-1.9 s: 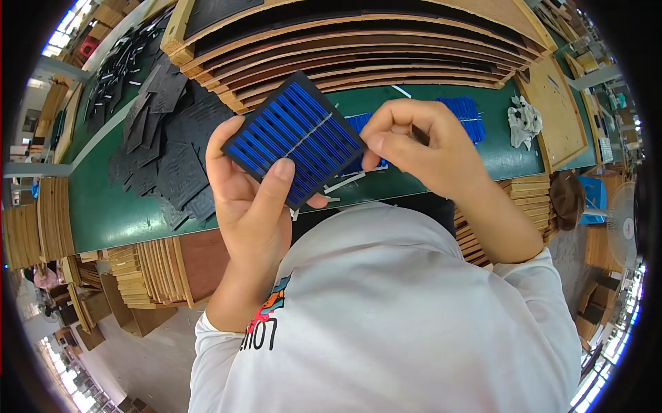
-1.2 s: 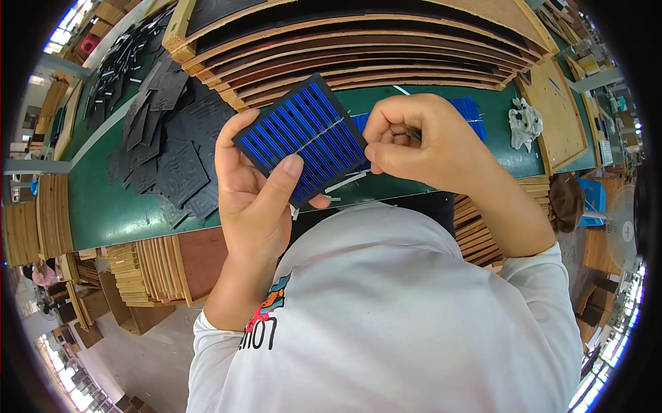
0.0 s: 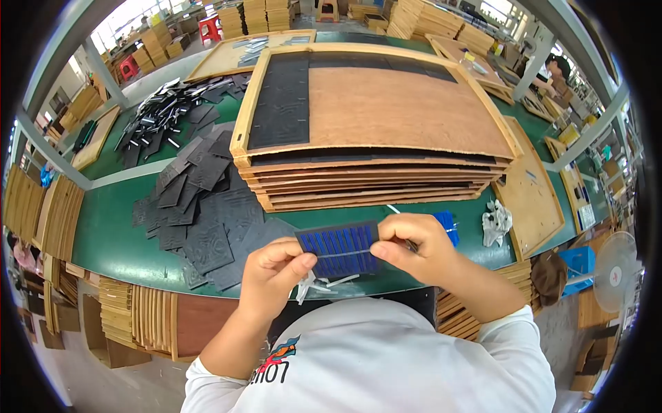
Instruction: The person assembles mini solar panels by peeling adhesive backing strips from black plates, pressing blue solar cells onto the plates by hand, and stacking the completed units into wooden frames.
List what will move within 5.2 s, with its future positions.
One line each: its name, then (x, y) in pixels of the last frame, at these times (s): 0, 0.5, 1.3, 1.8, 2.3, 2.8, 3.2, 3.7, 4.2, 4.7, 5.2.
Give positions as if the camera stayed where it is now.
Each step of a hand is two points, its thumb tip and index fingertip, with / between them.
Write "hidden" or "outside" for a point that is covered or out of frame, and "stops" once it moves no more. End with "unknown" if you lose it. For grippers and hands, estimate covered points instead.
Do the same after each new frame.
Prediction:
black mini solar panel with blue cells: (339, 250) (329, 104) (307, 97) (290, 93) hidden hidden hidden hidden hidden hidden hidden
black square backing plate: hidden hidden (204, 171) (271, 287) (329, 269) (307, 272) (290, 264) (294, 259) (287, 260) (287, 259) (282, 260)
blue striped solar cell: hidden hidden hidden hidden hidden (355, 251) (354, 253) (353, 252) (436, 223) (425, 235) (425, 235)
small black scraper: (410, 246) hidden hidden (327, 249) (327, 243) (369, 291) (379, 264) (386, 266) (468, 233) (424, 249) (380, 263)
left hand: (311, 259)/(311, 259) (292, 265)/(248, 164) (212, 186)/(194, 165) (256, 323)/(291, 263) (285, 241)/(345, 244) (258, 252)/(303, 229) (244, 247)/(270, 229) (251, 241)/(281, 229) (240, 244)/(272, 228) stops
right hand: (374, 252)/(376, 243) (353, 123)/(343, 90) (284, 123)/(274, 93) (296, 269)/(292, 251) (335, 244)/(338, 233) (344, 305)/(348, 300) (360, 272)/(357, 242) (367, 273)/(356, 237) (443, 248)/(447, 199) (415, 263)/(414, 221) (363, 276)/(353, 238)

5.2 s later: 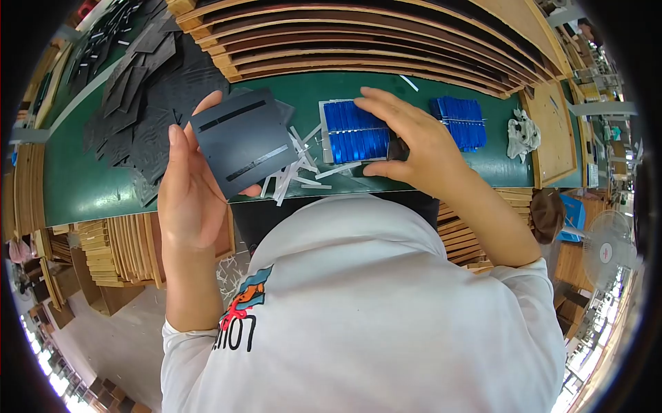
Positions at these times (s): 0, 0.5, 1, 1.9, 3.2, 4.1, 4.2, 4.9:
black square backing plate: (244, 142) (252, 137) (311, 139) (313, 144) (319, 149) outside outside outside
blue striped solar cell: (356, 131) (360, 128) (319, 136) (315, 140) (318, 149) hidden hidden hidden
small black scraper: (398, 150) (415, 154) (391, 165) (393, 166) hidden hidden hidden hidden
left hand: (166, 128)/(222, 99) (177, 118)/(232, 95) (219, 104)/(291, 91) (219, 107)/(290, 92) (304, 169)/(286, 96) (219, 189)/(156, 52) (180, 165)/(146, 99) (158, 177)/(107, 123)
right hand: (370, 167)/(359, 108) (381, 163)/(371, 101) (344, 185)/(320, 96) (329, 193)/(309, 81) (362, 144)/(377, 131) outside outside unknown

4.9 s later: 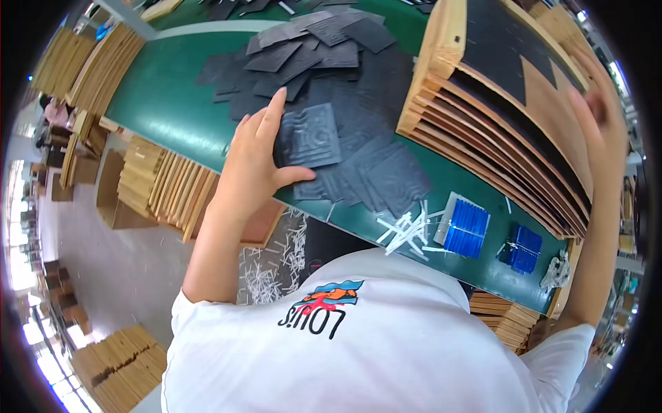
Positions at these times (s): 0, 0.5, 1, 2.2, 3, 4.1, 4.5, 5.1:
black square backing plate: (309, 135) (452, 226) (481, 259) (437, 248) (418, 217) (413, 214) (414, 212) (455, 235)
small black scraper: hidden (499, 243) hidden (477, 294) (493, 267) (483, 263) (497, 272) (493, 281)
left hand: (302, 177)/(283, 93) (419, 266)/(457, 162) (430, 262)/(510, 214) (414, 197)/(460, 205) (390, 176)/(424, 177) (381, 176)/(416, 172) (383, 171)/(418, 171) (444, 192)/(460, 194)
right hand: (572, 96)/(575, 60) (486, 229)/(493, 193) (496, 276)/(495, 263) (455, 294)/(447, 301) (469, 264)/(487, 227) (461, 263)/(480, 225) (469, 265)/(495, 227) (457, 271)/(488, 223)

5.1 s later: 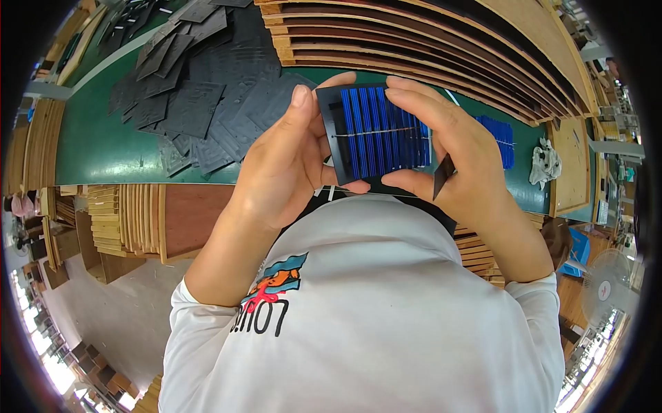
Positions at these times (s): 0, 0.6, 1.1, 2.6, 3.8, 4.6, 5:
black square backing plate: (362, 133) (373, 138) (378, 137) (398, 129) (382, 111) (312, 106) (312, 104)
blue striped solar cell: (385, 131) (377, 137) (377, 137) (378, 132) (502, 142) stops
blue striped solar cell: hidden hidden hidden hidden (439, 142) (412, 139) (430, 131)
small black scraper: (443, 174) (446, 176) (455, 176) (461, 116) hidden (445, 165) (473, 165)
left hand: (295, 79)/(352, 86) (296, 87)/(357, 90) (299, 82)/(362, 87) (386, 136)/(374, 80) (343, 88)/(349, 62) (257, 95)/(280, 68) (260, 94)/(280, 70)
right hand: (389, 180)/(390, 95) (386, 189)/(391, 83) (392, 196)/(401, 80) (455, 118)/(459, 105) (517, 140)/(524, 116) (412, 174)/(413, 114) (430, 169)/(440, 104)

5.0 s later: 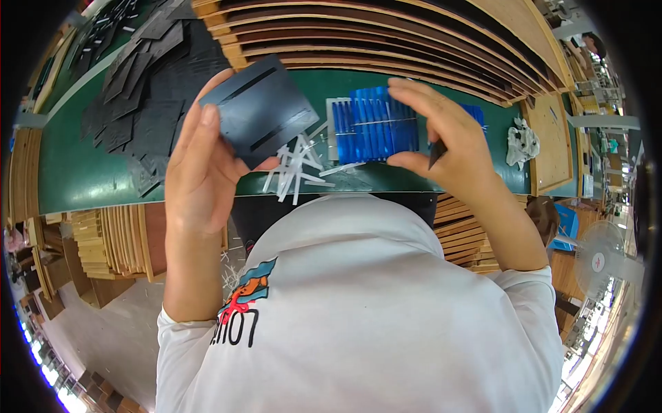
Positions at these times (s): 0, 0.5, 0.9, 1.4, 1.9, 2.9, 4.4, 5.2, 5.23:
black square backing plate: (259, 110) (272, 106) (258, 111) (255, 111) (278, 114) (288, 116) (258, 119) (328, 121) (328, 121)
blue striped solar cell: (384, 122) (467, 127) (467, 127) (467, 127) hidden hidden hidden hidden hidden
blue striped solar cell: hidden (376, 132) (369, 134) (374, 130) (447, 128) (475, 120) stops
blue striped solar cell: hidden hidden hidden hidden (366, 132) (366, 132) (370, 127) (344, 120) (343, 121)
small black scraper: (437, 153) (504, 142) (409, 157) (427, 168) (487, 175) (508, 142) (420, 158) stops
left hand: (203, 108)/(227, 80) (213, 100)/(241, 70) (202, 107)/(228, 77) (200, 106)/(226, 78) (219, 103)/(250, 81) (224, 101)/(257, 76) (203, 113)/(233, 84) (237, 76)/(314, 76) (236, 76)/(314, 77)
right hand: (391, 162)/(393, 93) (475, 153)/(485, 100) (379, 173)/(373, 115) (386, 169)/(389, 101) (446, 167)/(475, 103) (477, 157)/(491, 95) (381, 166)/(385, 93) (362, 173)/(359, 66) (362, 173)/(358, 66)

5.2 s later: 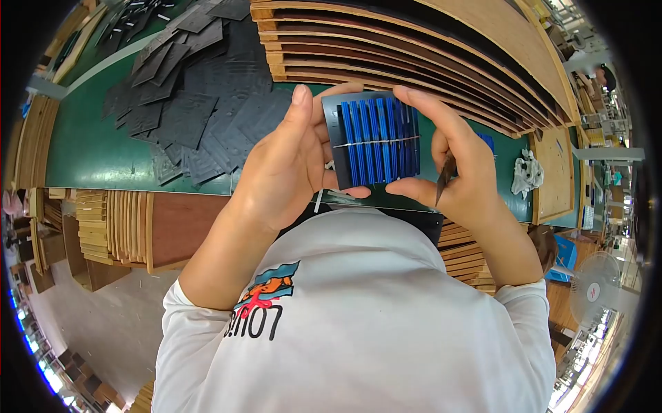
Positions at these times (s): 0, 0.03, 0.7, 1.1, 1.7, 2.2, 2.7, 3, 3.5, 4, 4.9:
black square backing plate: (367, 139) (367, 140) (365, 139) (370, 145) (370, 144) (378, 148) (383, 145) (386, 150) (416, 173) outside outside
small black scraper: (446, 177) (446, 176) (445, 177) (442, 181) (447, 175) (473, 149) (457, 135) hidden hidden hidden hidden
left hand: (295, 85)/(355, 97) (294, 85)/(355, 97) (294, 83)/(352, 98) (291, 87)/(357, 97) (294, 92)/(358, 97) (359, 144)/(360, 99) (375, 160)/(369, 95) (362, 171)/(345, 87) (347, 187)/(349, 147) (263, 153)/(255, 98) (299, 143)/(286, 88)
right hand: (391, 189)/(404, 96) (391, 189)/(403, 96) (391, 187)/(402, 94) (383, 189)/(402, 87) (391, 194)/(413, 83) (434, 146)/(426, 154) (403, 151)/(431, 79) (419, 157)/(441, 165) (478, 228)/(403, 154) outside (412, 163)/(406, 108)

